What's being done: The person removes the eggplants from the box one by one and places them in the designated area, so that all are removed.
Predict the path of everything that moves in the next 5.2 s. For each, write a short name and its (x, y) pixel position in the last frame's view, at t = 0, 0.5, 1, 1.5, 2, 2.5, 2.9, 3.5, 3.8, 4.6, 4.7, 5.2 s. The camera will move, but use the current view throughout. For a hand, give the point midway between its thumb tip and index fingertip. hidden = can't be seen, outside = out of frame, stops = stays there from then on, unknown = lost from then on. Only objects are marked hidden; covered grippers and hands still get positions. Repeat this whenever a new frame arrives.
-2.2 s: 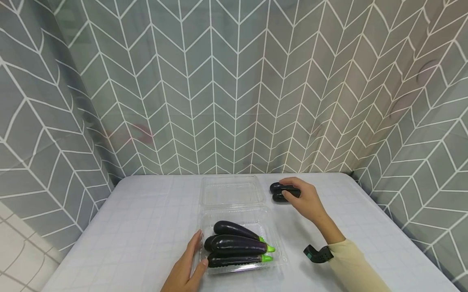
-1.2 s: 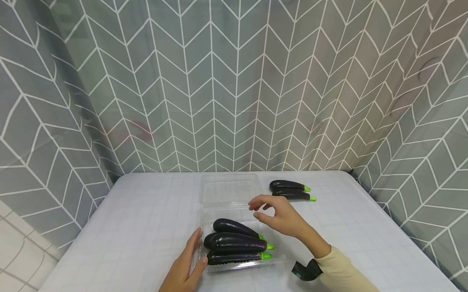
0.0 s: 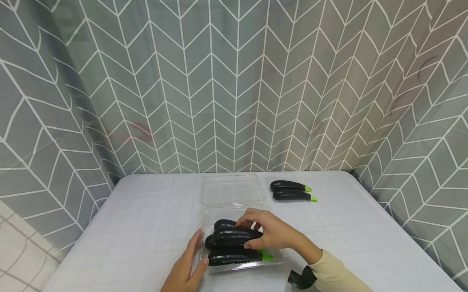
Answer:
dark purple eggplant with green stem: (241, 237) (243, 230) (250, 216) (259, 210) (267, 204) (277, 201) (283, 198) (289, 196) (291, 196) (294, 197) (294, 198) (295, 201)
right hand: (239, 239) (240, 233) (248, 219) (257, 213) (266, 208) (275, 204) (281, 201) (288, 198) (290, 198) (295, 200) (295, 200) (296, 204)

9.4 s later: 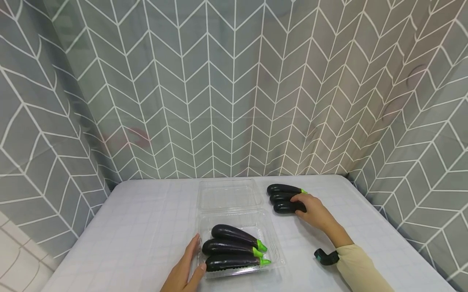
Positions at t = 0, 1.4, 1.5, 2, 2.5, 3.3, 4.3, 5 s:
dark purple eggplant with green stem: (236, 234) (236, 234) (236, 234) (236, 234) (236, 234) (236, 235) (236, 229) (244, 219)
right hand: (294, 208) (290, 208) (289, 208) (272, 208) (254, 218) (237, 239) (238, 231) (246, 223)

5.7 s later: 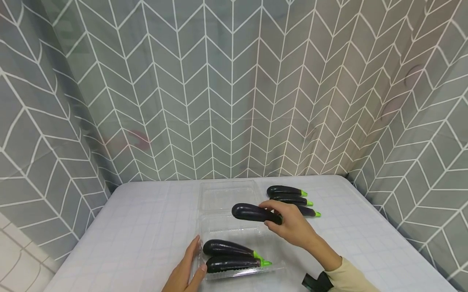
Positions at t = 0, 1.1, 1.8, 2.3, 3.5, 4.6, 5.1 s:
dark purple eggplant with green stem: (259, 213) (281, 213) (291, 214) (297, 215) (300, 220) stops
right hand: (262, 218) (284, 216) (295, 217) (301, 218) (304, 223) (302, 222) (295, 216)

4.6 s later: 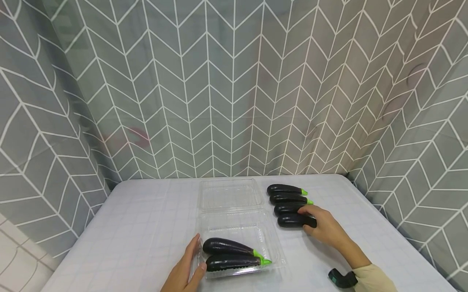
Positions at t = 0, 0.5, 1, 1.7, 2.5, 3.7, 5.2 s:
dark purple eggplant with green stem: (230, 247) (230, 247) (230, 247) (230, 247) (230, 247) (232, 238) (250, 226)
right hand: (302, 221) (296, 215) (266, 218) (239, 237) (230, 247) (230, 239) (249, 228)

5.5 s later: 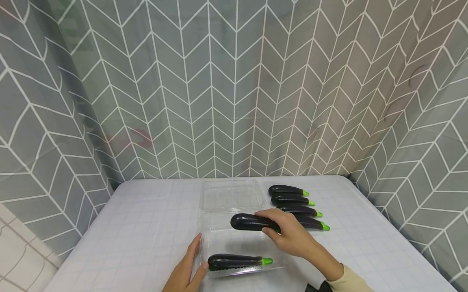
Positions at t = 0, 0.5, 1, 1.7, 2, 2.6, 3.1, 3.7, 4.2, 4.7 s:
dark purple eggplant with green stem: (259, 223) (268, 222) (278, 221) (293, 221) (300, 223) (306, 228) (308, 232) stops
right hand: (258, 224) (268, 224) (279, 223) (295, 223) (301, 226) (309, 231) (311, 234) (310, 237) (310, 235) (305, 230)

